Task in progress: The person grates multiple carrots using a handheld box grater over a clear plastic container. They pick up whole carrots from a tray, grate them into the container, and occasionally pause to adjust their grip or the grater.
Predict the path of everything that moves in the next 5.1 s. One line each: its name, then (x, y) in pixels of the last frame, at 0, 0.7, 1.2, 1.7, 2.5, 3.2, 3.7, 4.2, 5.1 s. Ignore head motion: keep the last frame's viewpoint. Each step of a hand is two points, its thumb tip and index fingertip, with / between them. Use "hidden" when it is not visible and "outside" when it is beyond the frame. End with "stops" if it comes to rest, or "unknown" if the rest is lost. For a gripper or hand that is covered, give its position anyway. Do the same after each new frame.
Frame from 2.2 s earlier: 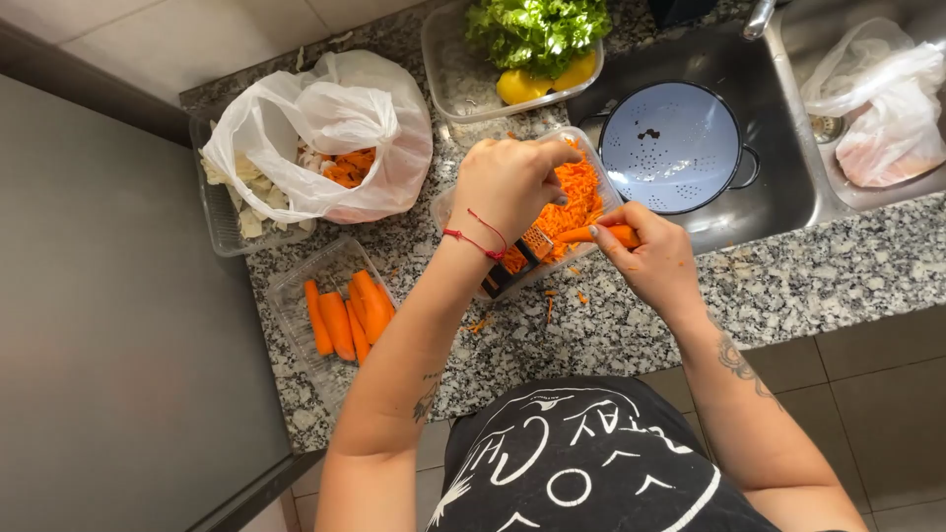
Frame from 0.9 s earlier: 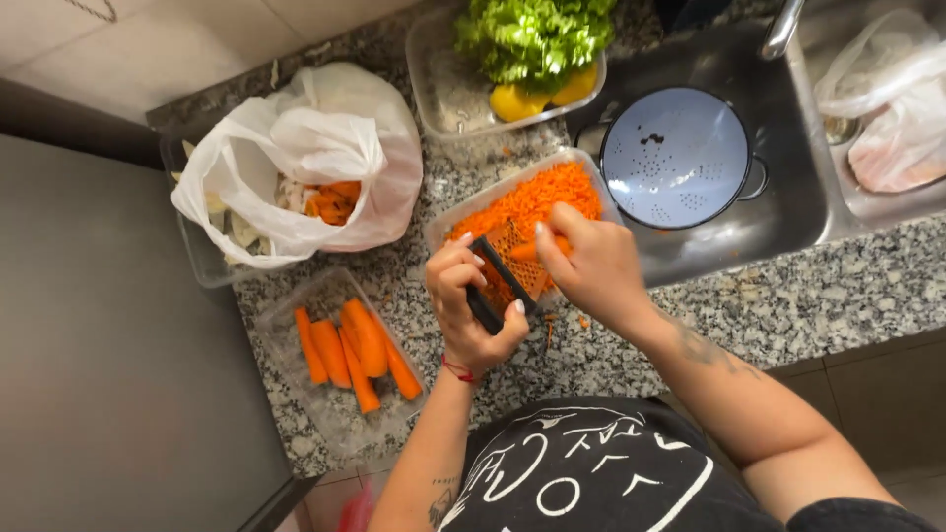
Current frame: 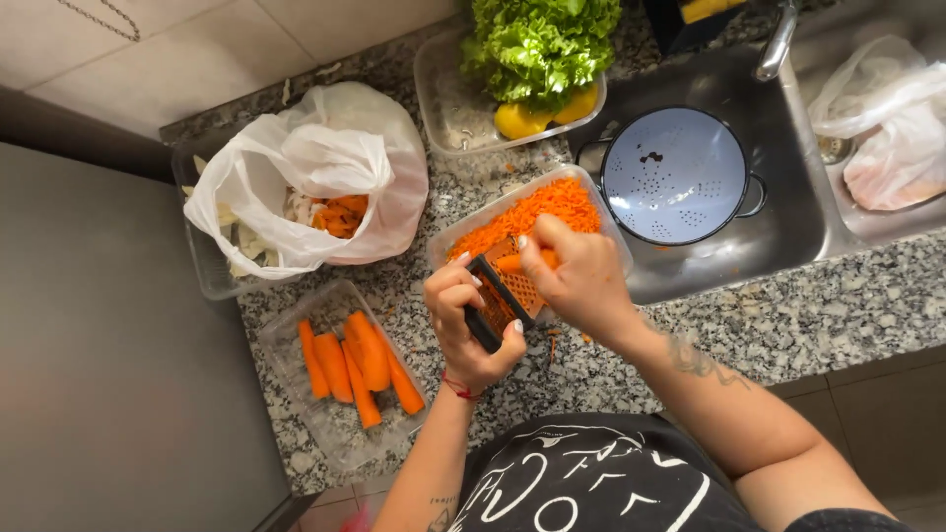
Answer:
box grater with black handle: (498, 290) (485, 299) (484, 298) (485, 299) (474, 307) (481, 303) (479, 305) (483, 302) (476, 306)
peeled carrot: (526, 262) (532, 278) (535, 271) (540, 261) (516, 269) (515, 247) (502, 255) (504, 250) (502, 275)
left hand: (517, 319)/(477, 313) (495, 331)/(456, 328) (490, 332)/(453, 332) (489, 333)/(452, 331) (486, 337)/(447, 336) (494, 333)/(454, 331) (495, 328)/(457, 328) (498, 331)/(458, 331) (488, 337)/(449, 339)
right hand: (522, 244)/(544, 261) (514, 272)/(543, 270) (525, 266)/(544, 274) (533, 253)/(552, 260) (504, 262)/(521, 272) (508, 233)/(524, 246) (488, 245)/(497, 235) (502, 240)/(506, 229) (503, 256)/(499, 250)

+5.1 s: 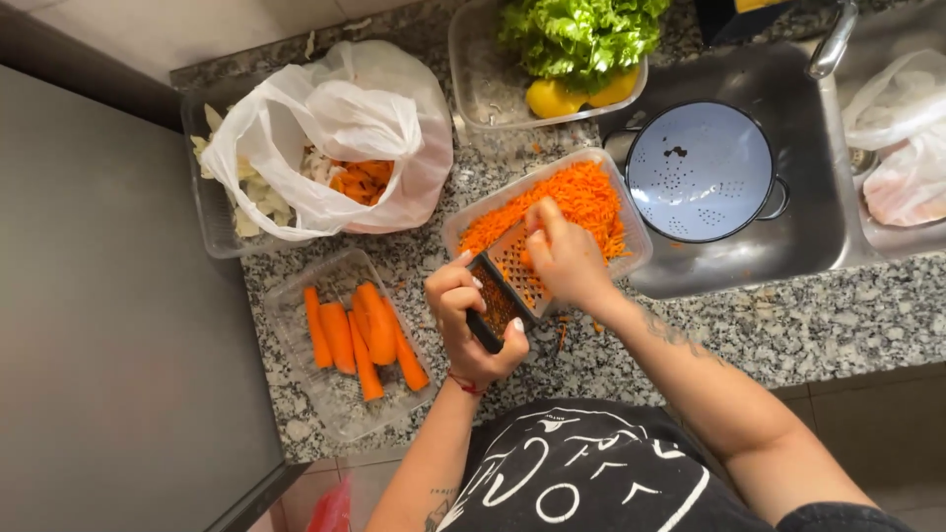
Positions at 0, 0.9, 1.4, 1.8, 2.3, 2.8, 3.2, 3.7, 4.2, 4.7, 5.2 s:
box grater with black handle: (501, 287) (506, 286) (495, 298) (501, 297) (520, 281) (513, 285) (520, 284) (512, 288) stops
left hand: (518, 319)/(477, 317) (514, 322)/(473, 320) (515, 325)/(474, 322) (520, 319)/(477, 318) (534, 312)/(494, 307) (530, 310)/(489, 304) (536, 311)/(497, 306) (532, 314)/(490, 310) (526, 318)/(485, 314) (533, 316)/(491, 312) (528, 325)/(485, 321)
right hand: (533, 238)/(529, 231) (539, 237)/(540, 232) (511, 264)/(509, 256) (520, 243)/(520, 232) (542, 239)/(545, 237) (525, 240)/(534, 237) (536, 235)/(542, 236) (521, 243)/(528, 245) (532, 237)/(543, 244) (517, 244)/(531, 253) (525, 241)/(539, 249)

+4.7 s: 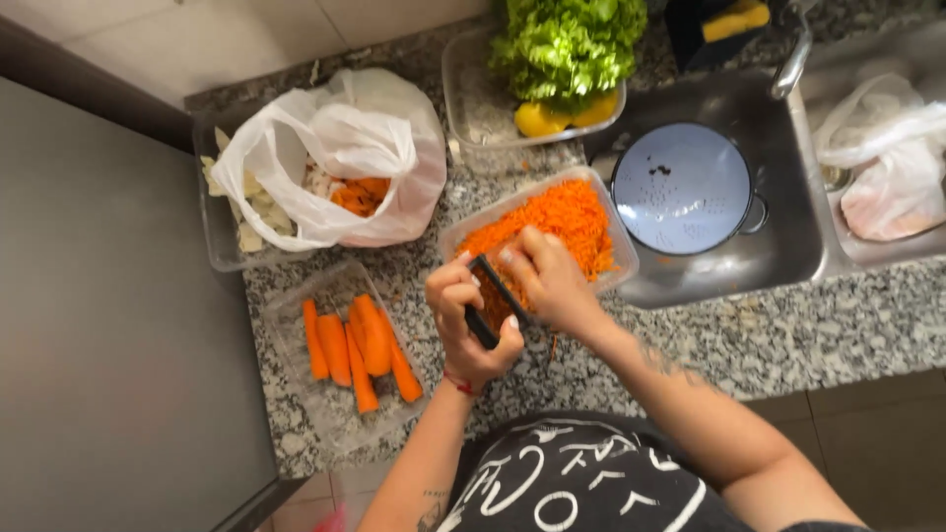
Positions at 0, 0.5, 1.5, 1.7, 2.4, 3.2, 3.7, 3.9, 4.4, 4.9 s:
peeled carrot: hidden hidden (522, 258) hidden hidden hidden (524, 279) (532, 273) (531, 274) (532, 282)
right hand: (501, 253)/(515, 262) (509, 251)/(524, 259) (515, 241)/(533, 266) (515, 244)/(536, 271) (516, 243)/(532, 264) (510, 256)/(532, 277) (524, 282)/(523, 265) (533, 267)/(523, 264) (525, 261)/(525, 266) (522, 273)/(527, 281)

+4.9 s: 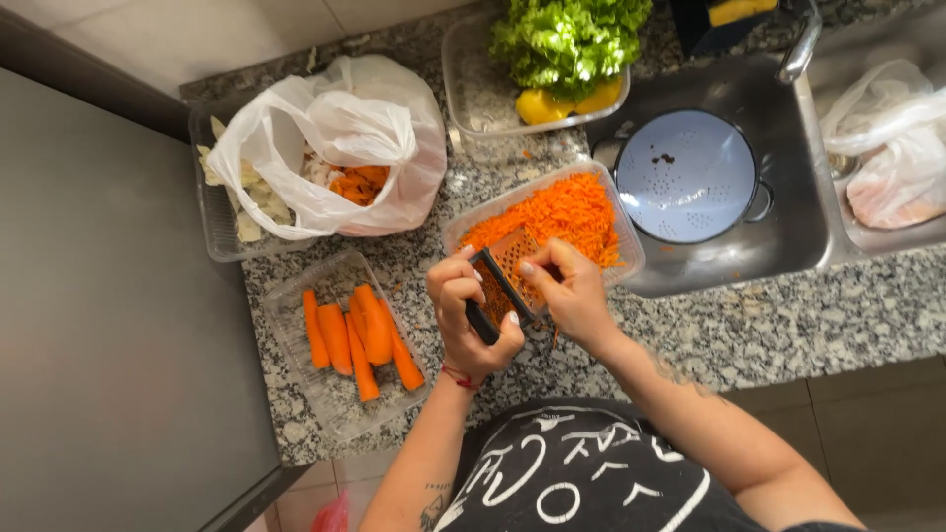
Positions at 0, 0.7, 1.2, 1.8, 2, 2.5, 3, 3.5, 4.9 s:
box grater with black handle: (503, 282) (502, 281) (558, 253) (542, 253) (534, 258) (527, 259) (527, 259) (527, 259) (488, 265)
clear container of grated carrot: (542, 233) (542, 233) (539, 243) (534, 247) (534, 247) (534, 247) (534, 247) (554, 236) (504, 234)
peeled carrot: (532, 272) (564, 261) (539, 227) (487, 155) (315, 187) hidden hidden hidden hidden
thick peeled carrot: (371, 324) (371, 324) (371, 324) (371, 324) (371, 324) (366, 319) (556, 241) (647, 221) (542, 245)
left hand: (512, 313)/(477, 309) (507, 314)/(472, 312) (569, 292)/(540, 279) (574, 338)/(507, 250) (511, 361)/(452, 292) (378, 347)/(353, 351) (418, 359)/(389, 297) (484, 275)/(479, 279) (512, 294)/(481, 246)
right hand: (522, 262)/(528, 271) (544, 252)/(556, 256) (620, 244)/(627, 251) (482, 164)/(495, 153) (347, 177)/(331, 146) (355, 352)/(346, 342) (515, 312)/(572, 237) (629, 247)/(659, 225) (534, 230)/(558, 240)

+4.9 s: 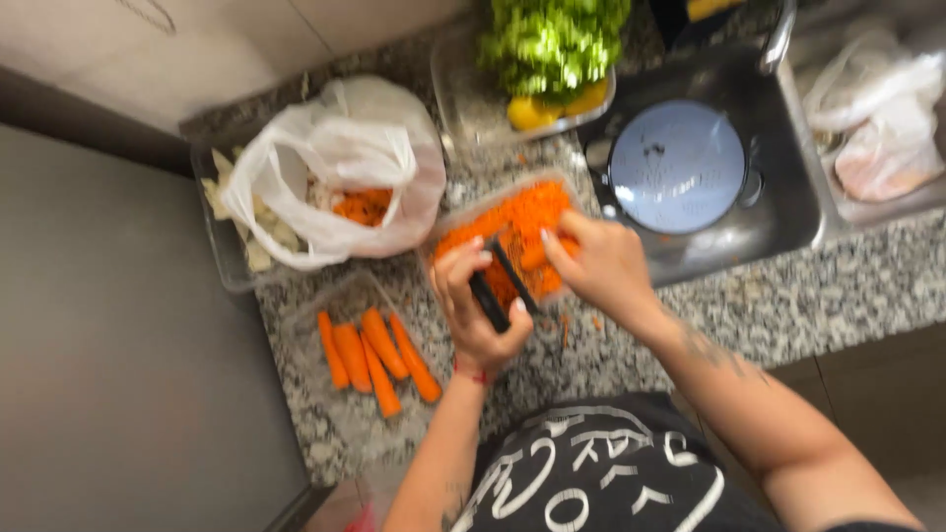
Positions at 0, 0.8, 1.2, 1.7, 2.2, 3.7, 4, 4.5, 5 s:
box grater with black handle: (500, 279) (495, 273) (494, 272) (504, 272) (499, 268) (502, 264) (499, 263) (503, 259) (495, 257)
thick peeled carrot: (547, 253) (545, 261) (537, 252) (531, 238) (539, 254) (543, 263) (536, 265) (533, 245) (525, 251)
left hand: (525, 305)/(492, 263) (518, 298)/(489, 259) (515, 296)/(484, 259) (524, 296)/(494, 259) (520, 293)/(488, 255) (526, 292)/(495, 257) (523, 289)/(488, 257) (529, 289)/(496, 256) (520, 285)/(485, 252)
right hand: (539, 240)/(563, 247) (536, 251)/(563, 266) (530, 238)/(553, 251) (525, 224)/(538, 231) (528, 241)/(546, 250) (530, 253)/(543, 261) (521, 251)/(535, 258) (521, 233)/(537, 240) (513, 237)/(530, 246)

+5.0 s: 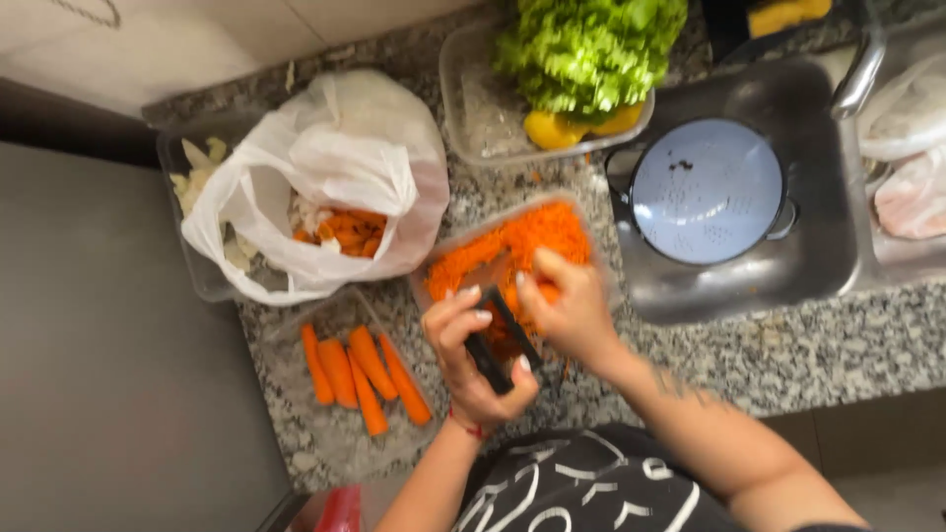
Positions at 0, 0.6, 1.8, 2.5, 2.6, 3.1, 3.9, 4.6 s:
thick peeled carrot: (532, 294) (528, 286) (522, 277) (529, 287) (529, 288) (534, 296) (518, 303) hidden
left hand: (526, 361)/(489, 324) (528, 361)/(493, 328) (527, 361)/(487, 327) (529, 360)/(493, 327) (524, 362)/(488, 328) (525, 375)/(492, 335) (516, 354)/(500, 363) (522, 352)/(502, 362)
right hand: (520, 281)/(539, 294) (515, 274)/(539, 285) (508, 271)/(528, 277) (519, 272)/(531, 279) (515, 282)/(531, 293) (527, 282)/(536, 279) (517, 282)/(526, 286) (516, 263)/(528, 272)

